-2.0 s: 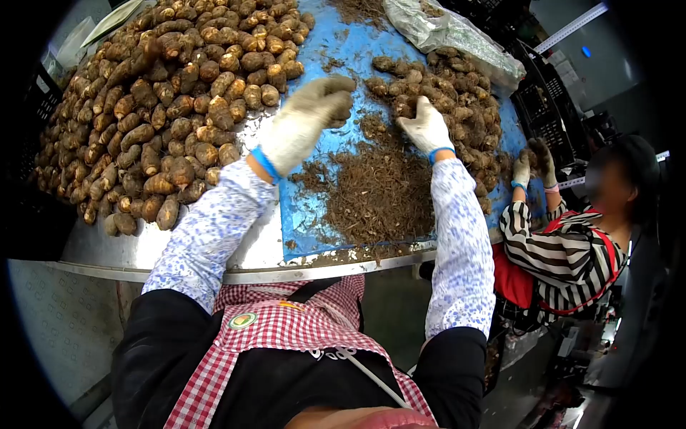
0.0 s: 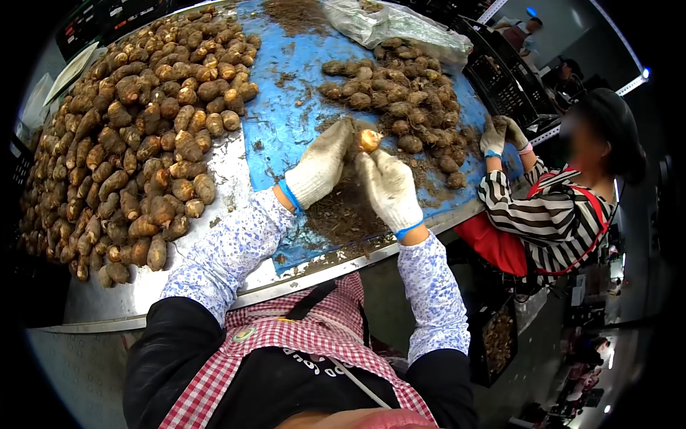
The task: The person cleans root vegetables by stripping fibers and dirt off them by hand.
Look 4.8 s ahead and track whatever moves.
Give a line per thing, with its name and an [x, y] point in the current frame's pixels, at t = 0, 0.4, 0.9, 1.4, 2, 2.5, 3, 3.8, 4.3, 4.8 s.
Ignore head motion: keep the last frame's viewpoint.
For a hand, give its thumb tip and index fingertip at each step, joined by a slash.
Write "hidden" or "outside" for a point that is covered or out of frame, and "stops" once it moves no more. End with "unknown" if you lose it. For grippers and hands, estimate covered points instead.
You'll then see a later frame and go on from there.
brown taro root: [366, 140] [365, 144] [353, 144] [357, 153] [353, 158] [358, 174] [353, 183] [342, 155] [334, 164] [338, 170]
left hand: [350, 124]/[366, 124] [344, 124]/[366, 135] [337, 124]/[366, 131] [342, 137]/[367, 142] [348, 145]/[365, 138] [354, 154]/[376, 151] [354, 165]/[371, 157] [320, 140]/[337, 134] [322, 151]/[353, 162] [327, 149]/[348, 169]
right hand: [364, 156]/[360, 153] [379, 156]/[380, 150] [381, 160]/[387, 157] [391, 153]/[396, 156] [388, 173]/[394, 171] [387, 172]/[397, 179] [369, 186]/[367, 183] [363, 185]/[374, 161] [387, 167]/[388, 155] [361, 177]/[371, 178]

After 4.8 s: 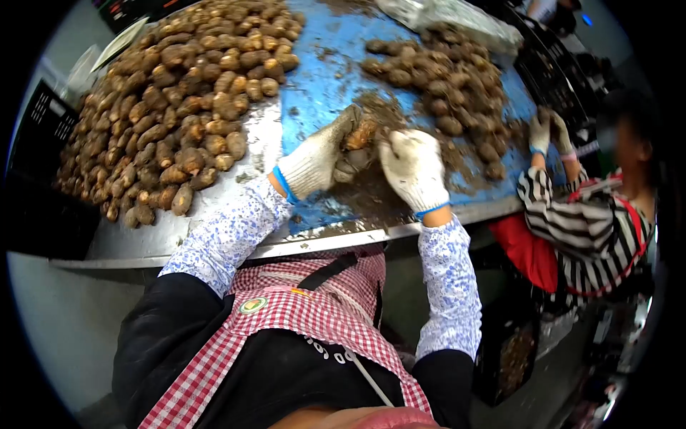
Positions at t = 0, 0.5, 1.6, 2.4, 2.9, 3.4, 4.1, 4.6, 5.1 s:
brown taro root: [360, 133] [128, 88] hidden hidden hidden hidden hidden hidden hidden
brown taro root: hidden hidden [404, 67] [384, 116] [371, 131] [365, 129] [367, 132] [370, 136] [372, 135]
left hand: [350, 111]/[371, 133] [209, 52]/[220, 46] [375, 126]/[383, 116] [375, 124]/[374, 125] [366, 125]/[366, 143] [343, 111]/[357, 130] [348, 113]/[370, 132] [357, 124]/[374, 123] [361, 122]/[383, 127]
right hand: [385, 144]/[396, 147] [396, 150]/[403, 146] [404, 78]/[399, 68] [381, 127]/[387, 124] [373, 130]/[384, 131] [390, 130]/[381, 130] [400, 142]/[401, 130] [373, 153]/[379, 151] [375, 144]/[384, 140]

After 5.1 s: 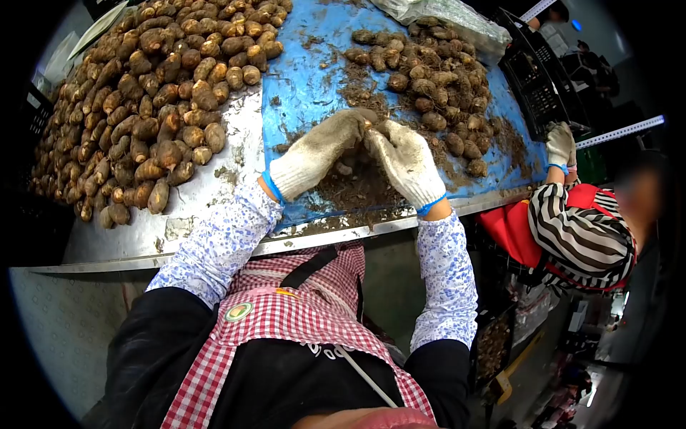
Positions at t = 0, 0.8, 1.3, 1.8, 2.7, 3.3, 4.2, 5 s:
brown taro root: [362, 131] [343, 128] [343, 137] [344, 134] [327, 112] [327, 112] [355, 134] [304, 88]
left hand: [353, 118]/[374, 123] [336, 133]/[350, 110] [333, 114]/[362, 121] [329, 107]/[363, 117] [323, 111]/[336, 98] [323, 105]/[338, 99] [336, 113]/[357, 131] [285, 75]/[314, 85]
right hand: [366, 140]/[374, 136] [379, 138]/[384, 139] [362, 146]/[366, 140] [365, 145]/[377, 146] [377, 140]/[379, 125] [369, 140]/[378, 127] [386, 146]/[390, 141] [417, 133]/[418, 132]

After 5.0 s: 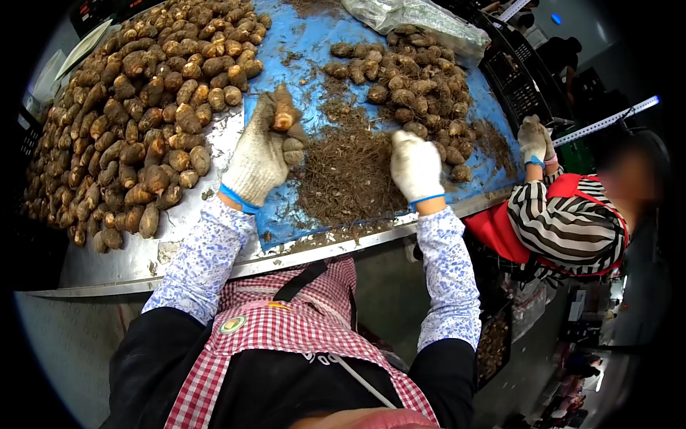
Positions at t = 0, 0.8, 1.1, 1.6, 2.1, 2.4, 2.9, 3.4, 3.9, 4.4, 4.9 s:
brown taro root: [415, 130] [384, 121] [340, 134] [342, 147] [343, 144] [344, 135] [333, 123] [335, 143] [339, 158] [341, 168] [338, 165]
left hand: [264, 97]/[293, 105] [295, 89]/[295, 89] [336, 161]/[342, 128] [341, 154]/[342, 138] [321, 121]/[348, 126] [329, 140]/[348, 120] [315, 126]/[329, 109] [320, 121]/[342, 130] [326, 132]/[341, 146] [334, 150]/[330, 140] [332, 147]/[325, 129]
right hand: [398, 145]/[399, 144] [393, 114]/[390, 111] [340, 142]/[342, 121] [347, 149]/[355, 144] [360, 141]/[345, 142] [350, 146]/[359, 117] [366, 151]/[370, 148] [343, 157]/[357, 121] [345, 162]/[356, 148] [339, 160]/[342, 148] [342, 149]/[339, 148]

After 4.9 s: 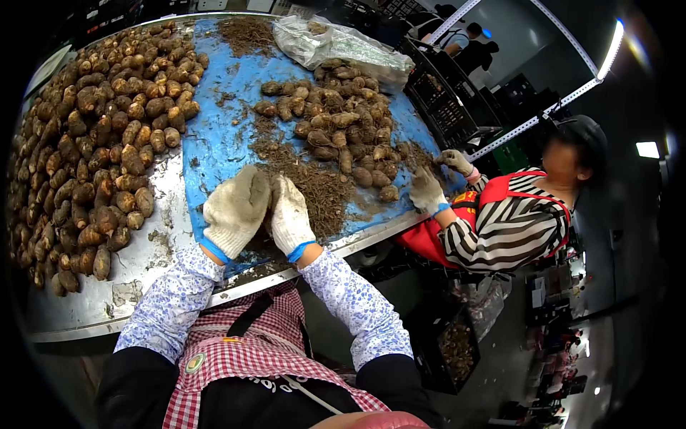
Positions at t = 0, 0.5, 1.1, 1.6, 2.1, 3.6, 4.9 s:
brown taro root: [269, 199] [271, 174] [268, 171] [283, 174] [273, 198] [259, 214] [315, 177]
left hand: [261, 183]/[255, 166] [253, 167]/[269, 159] [247, 163]/[265, 155] [277, 175]/[280, 152] [262, 174]/[271, 177] [263, 178]/[264, 179] [265, 176]/[268, 183]
right hand: [272, 184]/[269, 183] [280, 181]/[282, 165] [292, 192]/[299, 185] [283, 198]/[292, 159] [264, 215]/[275, 177] [258, 234]/[265, 197] [309, 196]/[325, 160]

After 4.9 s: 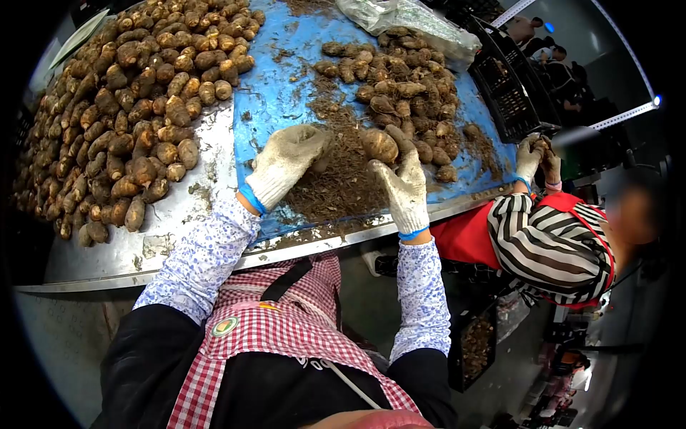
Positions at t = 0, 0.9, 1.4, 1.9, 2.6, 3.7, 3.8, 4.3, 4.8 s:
brown taro root: [378, 145] [191, 58] hidden hidden hidden hidden hidden hidden hidden
brown taro root: [387, 120] [389, 119] [371, 121] [320, 149] [315, 150] [328, 135] [327, 135] [344, 142] [339, 142]
left hand: [324, 137]/[326, 145] [182, 63]/[201, 50] [299, 107]/[307, 103] [314, 122]/[329, 144] [316, 138]/[323, 143] [297, 120]/[325, 122] [297, 118]/[324, 120] [336, 140]/[338, 127] [312, 131]/[338, 136]
right hand: [370, 163]/[391, 128] [391, 122]/[402, 115] [393, 115]/[378, 113] [330, 150]/[331, 128] [319, 151]/[329, 149] [346, 156]/[350, 152] [357, 150]/[359, 129] [341, 156]/[349, 130] [337, 161]/[353, 128]

